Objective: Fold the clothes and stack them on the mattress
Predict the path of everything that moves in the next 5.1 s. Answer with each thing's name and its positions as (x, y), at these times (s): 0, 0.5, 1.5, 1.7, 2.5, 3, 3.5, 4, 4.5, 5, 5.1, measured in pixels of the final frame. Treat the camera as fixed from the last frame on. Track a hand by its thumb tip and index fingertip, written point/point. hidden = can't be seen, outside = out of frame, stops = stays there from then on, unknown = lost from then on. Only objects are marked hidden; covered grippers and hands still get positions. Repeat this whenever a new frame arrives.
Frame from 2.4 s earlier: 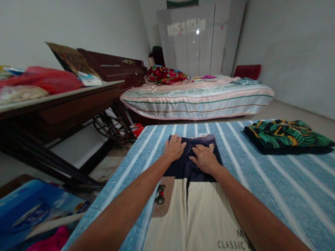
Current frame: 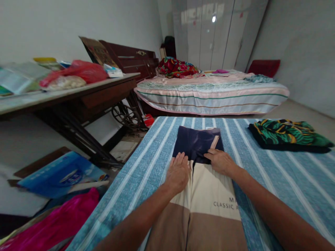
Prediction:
navy, cream and tan T-shirt: (196, 192) (196, 192) (196, 192) (196, 192) (196, 192) (195, 194) (192, 196) (192, 198) (193, 202) (198, 213) (198, 213)
left hand: (188, 166)/(187, 158) (193, 173)/(189, 160) (193, 172)/(190, 160) (193, 173)/(190, 160) (193, 175)/(192, 162) (190, 174)/(193, 174) (188, 168)/(191, 173) (190, 168)/(193, 173) (190, 174)/(195, 172) (193, 177)/(197, 167) (193, 180)/(195, 168)
right hand: (213, 160)/(205, 158) (193, 159)/(191, 152) (200, 167)/(192, 162) (198, 168)/(193, 166) (200, 165)/(196, 167) (198, 165)/(194, 167) (198, 168)/(196, 169) (193, 176)/(192, 170) (196, 178)/(192, 164) (196, 173)/(194, 164) (196, 174)/(195, 165)

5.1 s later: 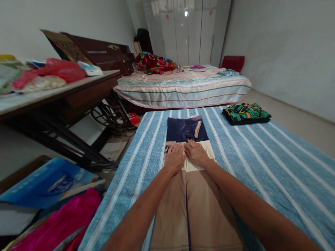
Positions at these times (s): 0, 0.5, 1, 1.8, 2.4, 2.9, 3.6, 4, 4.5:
left hand: (184, 155)/(184, 147) (192, 170)/(188, 159) (205, 196)/(193, 174) (211, 234)/(197, 201) outside/(179, 247) outside/(185, 244) outside outside outside/(185, 250)
right hand: (186, 150)/(184, 145) (187, 151)/(184, 147) (186, 151)/(184, 147) (188, 183)/(183, 172) outside/(197, 246) outside/(195, 245) (221, 243)/(203, 239) (218, 235)/(201, 237) (218, 233)/(199, 235)

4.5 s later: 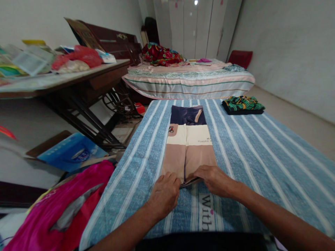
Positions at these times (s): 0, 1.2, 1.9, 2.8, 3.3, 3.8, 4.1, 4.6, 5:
navy, cream and tan T-shirt: (188, 145) (186, 135) (190, 151) (186, 141) (188, 143) (187, 142) (188, 139) stops
left hand: (176, 188)/(179, 189) (164, 170)/(177, 164) (171, 170)/(178, 175) (175, 115)/(174, 115) (176, 113)/(174, 115) (172, 114)/(171, 116) stops
right hand: (203, 179)/(189, 179) (214, 165)/(204, 166) (221, 172)/(225, 182) (193, 115)/(195, 115) (195, 111)/(195, 112) (199, 112)/(198, 111) (201, 112)/(201, 111) (201, 114)/(202, 111) (203, 115)/(203, 115)

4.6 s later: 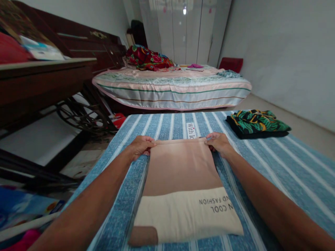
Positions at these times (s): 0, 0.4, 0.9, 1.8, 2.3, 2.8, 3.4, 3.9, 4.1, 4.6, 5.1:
left hand: (159, 144)/(155, 142) (157, 146)/(154, 148) (158, 158)/(155, 158) (157, 172)/(150, 171) (158, 177)/(153, 176) (158, 171)/(151, 174) (157, 172)/(152, 178) (156, 175)/(152, 178) (153, 172)/(149, 177) (168, 180)/(165, 169) (198, 237)/(199, 193)
right hand: (205, 141)/(207, 137) (208, 145)/(209, 146) (209, 147)/(209, 142) (209, 152)/(213, 156) (209, 160)/(216, 162) (213, 159)/(214, 164) (213, 155)/(214, 161) (211, 154)/(211, 158) (208, 149)/(210, 151) (205, 148)/(211, 153) (204, 146)/(208, 148)

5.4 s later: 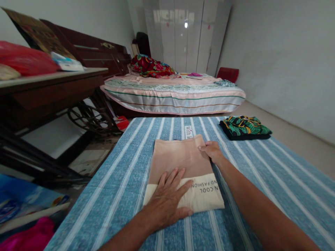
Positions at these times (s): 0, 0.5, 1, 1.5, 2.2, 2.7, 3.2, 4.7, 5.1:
left hand: (192, 215)/(192, 183) (178, 198)/(173, 176) (198, 160)/(197, 151) (204, 155)/(198, 148) (181, 175)/(176, 163) (177, 196)/(170, 176) (170, 192)/(163, 174) (145, 231)/(153, 203) (144, 221)/(142, 200)
right hand: (197, 148)/(201, 148) (201, 160)/(203, 159) (201, 167)/(204, 169) (204, 176)/(208, 178) (209, 175)/(212, 180) (213, 185)/(212, 183) (215, 187)/(211, 181) (219, 211)/(203, 196) (223, 211)/(205, 197)

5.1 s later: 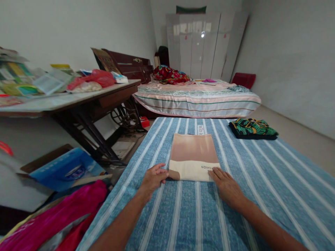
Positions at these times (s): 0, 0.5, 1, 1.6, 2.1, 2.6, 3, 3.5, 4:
navy, cream and tan T-shirt: (194, 156) (194, 156) (194, 156) (194, 156) (194, 154) (197, 186) (198, 183) (196, 174) (193, 166)
left hand: (169, 174)/(167, 165) (171, 174)/(168, 164) (172, 172)/(169, 165) (173, 183)/(180, 170) (177, 172)/(181, 168) (170, 223)/(180, 211) (197, 208)/(198, 202) (202, 173)/(205, 174) (173, 149)/(180, 154)
right hand: (222, 181)/(210, 172) (223, 183)/(210, 173) (223, 182)/(210, 172) (220, 180)/(209, 171) (219, 165)/(211, 164) (241, 226)/(228, 225) (237, 217)/(222, 216) (228, 192)/(228, 203) (210, 151)/(211, 150)

